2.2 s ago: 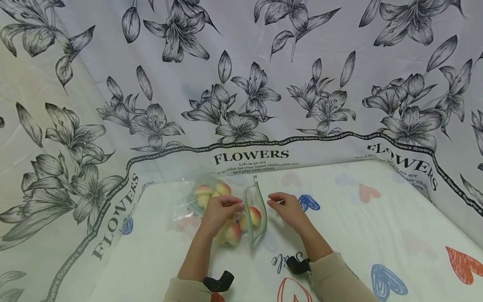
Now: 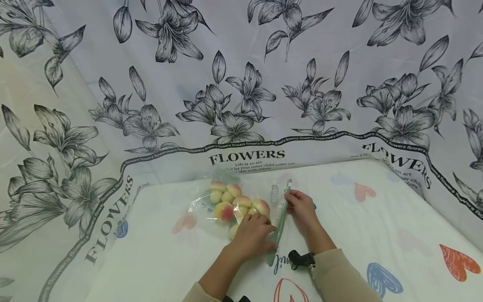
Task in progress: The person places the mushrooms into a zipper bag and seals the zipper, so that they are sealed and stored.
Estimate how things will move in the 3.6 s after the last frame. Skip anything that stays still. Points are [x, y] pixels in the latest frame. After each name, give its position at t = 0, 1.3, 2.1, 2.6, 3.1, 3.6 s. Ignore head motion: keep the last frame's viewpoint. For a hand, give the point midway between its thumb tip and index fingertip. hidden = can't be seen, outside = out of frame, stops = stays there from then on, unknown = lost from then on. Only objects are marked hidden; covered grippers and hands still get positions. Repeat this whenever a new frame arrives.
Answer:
clear zipper bag of yellow-red produce: [240, 211] [241, 211] [243, 210] [244, 208] [248, 204] [254, 205]
left hand: [272, 239] [282, 182] [283, 175] [278, 165] [271, 157] [268, 156]
right hand: [280, 194] [282, 187] [283, 189] [285, 205] [296, 230] [307, 232]

